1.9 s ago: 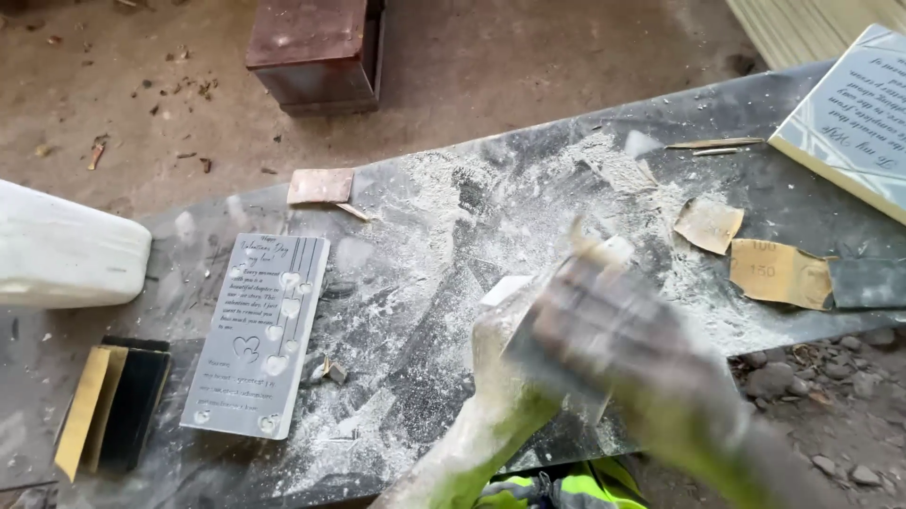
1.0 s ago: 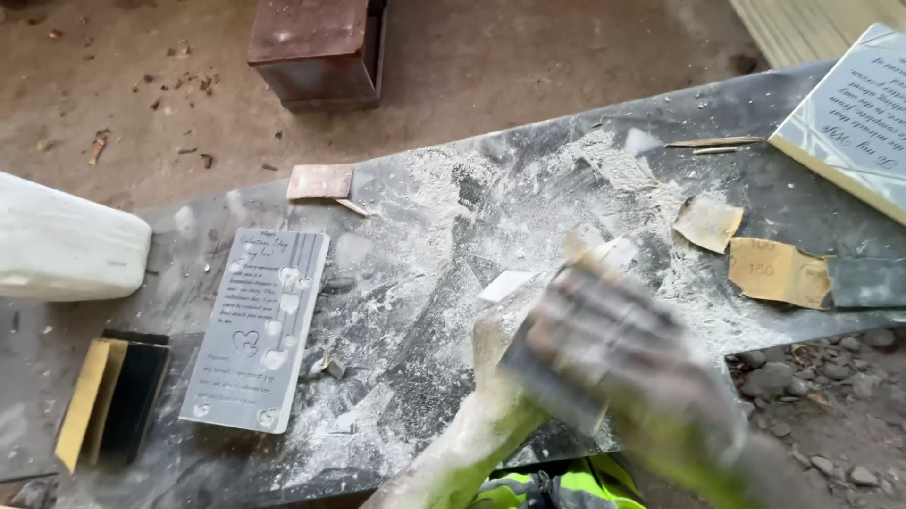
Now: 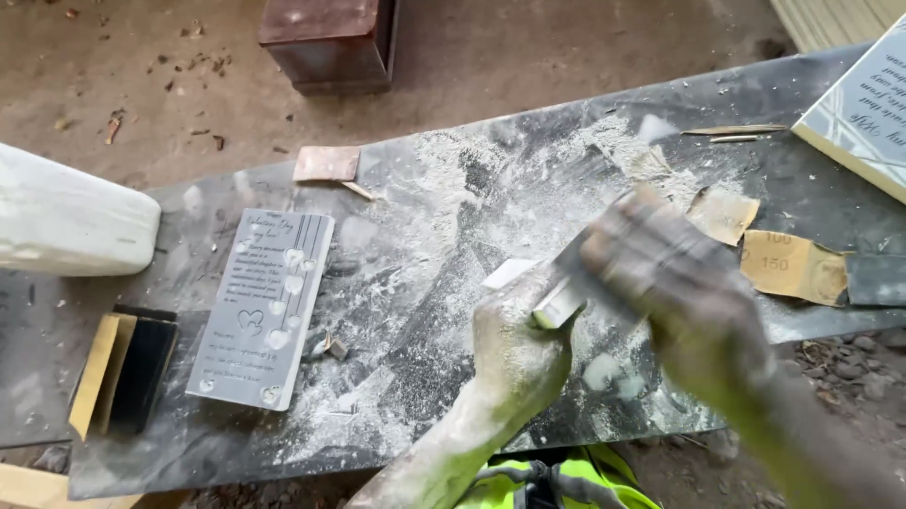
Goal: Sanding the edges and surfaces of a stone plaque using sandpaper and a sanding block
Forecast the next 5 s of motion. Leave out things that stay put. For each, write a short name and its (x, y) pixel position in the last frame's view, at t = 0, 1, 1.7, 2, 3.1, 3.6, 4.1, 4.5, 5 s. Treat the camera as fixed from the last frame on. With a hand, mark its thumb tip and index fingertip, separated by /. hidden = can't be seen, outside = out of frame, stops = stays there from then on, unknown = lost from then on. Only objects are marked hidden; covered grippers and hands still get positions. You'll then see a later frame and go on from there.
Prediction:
grey engraved stone plaque with rose: (569, 294) (573, 284) (553, 299) (564, 306) (534, 297) (535, 308) (526, 302) (534, 301) (535, 307)
dark rectangular sanding block: (616, 259) (700, 253) (640, 321) (667, 351) (588, 272) (589, 257) (576, 263) (593, 258) (567, 307)
left hand: (575, 287)/(582, 294) (547, 305)/(570, 305) (520, 291)/(544, 289) (550, 320)/(551, 269) (544, 332)/(550, 299) (544, 333)/(536, 326) (532, 330)/(525, 328) (520, 332)/(532, 297) (529, 339)/(533, 313)
right hand: (592, 299)/(579, 272) (664, 266)/(645, 238) (662, 362)/(625, 324) (682, 344)/(642, 314) (600, 301)/(579, 282) (589, 305)/(559, 281) (585, 313)/(545, 283) (582, 304)/(541, 281) (587, 306)/(553, 274)

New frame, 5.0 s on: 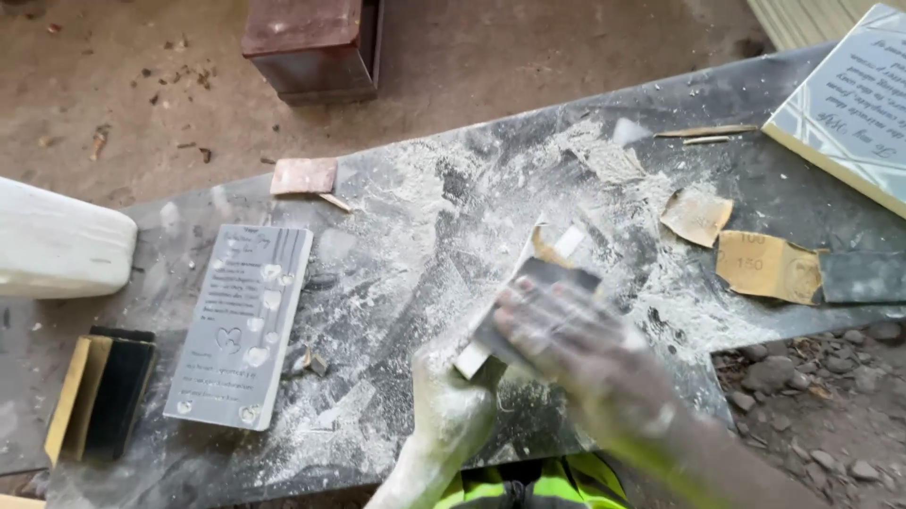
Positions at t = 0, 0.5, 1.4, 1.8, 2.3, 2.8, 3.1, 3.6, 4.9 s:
grey engraved stone plaque with rose: (507, 314) (512, 298) (522, 293) (541, 270) (518, 308) (501, 299) (447, 301) (423, 315) (381, 322)
dark rectangular sanding block: (535, 314) (588, 246) (525, 318) (496, 361) (581, 243) (620, 232) (654, 227) (587, 274) (571, 256)
left hand: (501, 346)/(506, 320) (473, 342)/(479, 326) (511, 345)/(503, 331) (549, 345)/(516, 339) (537, 347)/(522, 318) (489, 351)/(481, 320) (400, 332)/(379, 314) (344, 330)/(364, 312) (303, 337)/(328, 313)
right hand: (555, 312)/(519, 282) (590, 296)/(556, 256) (549, 332)/(513, 312) (524, 355)/(482, 346) (581, 299)/(545, 273) (632, 243)/(609, 216) (660, 232)/(657, 208) (589, 296)/(570, 251) (782, 262)/(750, 225)

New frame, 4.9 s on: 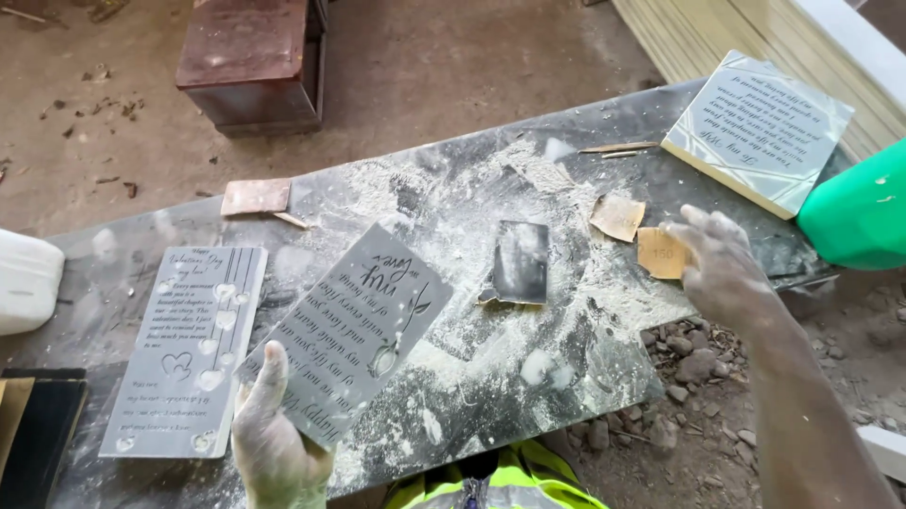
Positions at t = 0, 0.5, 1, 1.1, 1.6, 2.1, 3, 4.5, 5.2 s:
grey engraved stone plaque with rose: (348, 332) (330, 341) (401, 312) (411, 309) (378, 299) (374, 316) (368, 297) (311, 356) (330, 360)
dark grey sandpaper sheet: (783, 254) (744, 262) (735, 247) (641, 258) (409, 378) (417, 310) (341, 459) (422, 368) (447, 349)
left hand: (271, 349)/(293, 329) (260, 346)/(283, 348) (322, 323)/(347, 310) (333, 318)/(346, 316) (300, 323)/(290, 341) (310, 330)/(324, 300) (261, 317)/(336, 272) (199, 449)/(256, 333) (228, 459)/(275, 342)
right hand: (690, 259)/(663, 230) (762, 296)/(742, 231) (724, 249)/(735, 225) (645, 258)/(658, 247) (427, 410)/(391, 355) (445, 343)/(391, 312) (382, 448)/(323, 410) (400, 329)/(423, 340) (428, 314)/(447, 327)

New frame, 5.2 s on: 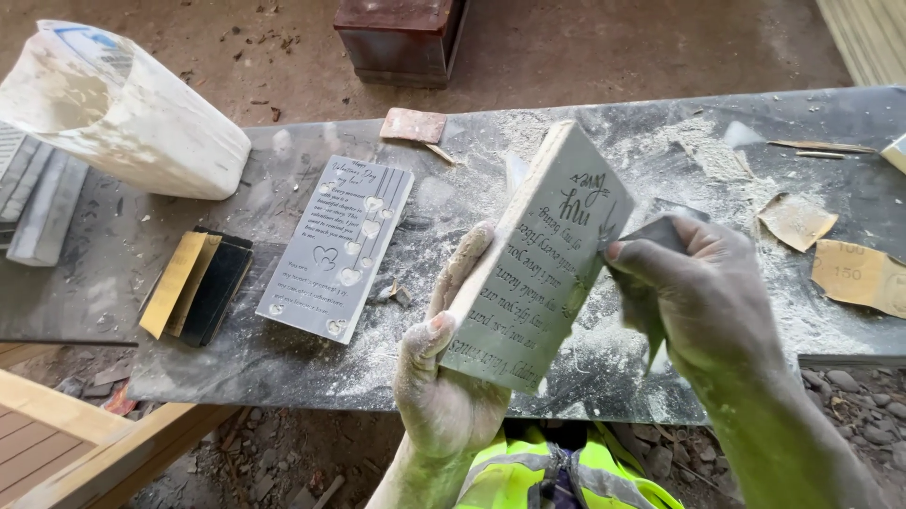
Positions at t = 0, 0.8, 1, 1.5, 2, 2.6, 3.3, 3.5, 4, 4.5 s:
grey engraved stone plaque with rose: (535, 260) (533, 260) (531, 267) (531, 262) (541, 264) (550, 259) (547, 261) (547, 262) (552, 262) (569, 272)
dark grey sandpaper sheet: (648, 283) (616, 305) (617, 307) (616, 313) (617, 319) (608, 315) (609, 314) (608, 314) (620, 314) (651, 288)
left hand: (437, 319)/(476, 235) (451, 323)/(470, 241) (450, 318)/(470, 241) (448, 313)/(477, 236) (458, 322)/(488, 245) (476, 332)/(502, 251) (480, 332)/(501, 249) (480, 334)/(501, 250) (478, 333)/(497, 251) (489, 342)/(510, 256)
right hand: (610, 252)/(631, 269) (598, 275)/(588, 261) (603, 269)/(600, 266) (594, 275)/(597, 276) (590, 274)/(597, 278) (594, 268)/(605, 268) (591, 261)/(598, 273) (590, 269)/(596, 278) (590, 276)/(598, 281) (621, 246)/(630, 250)

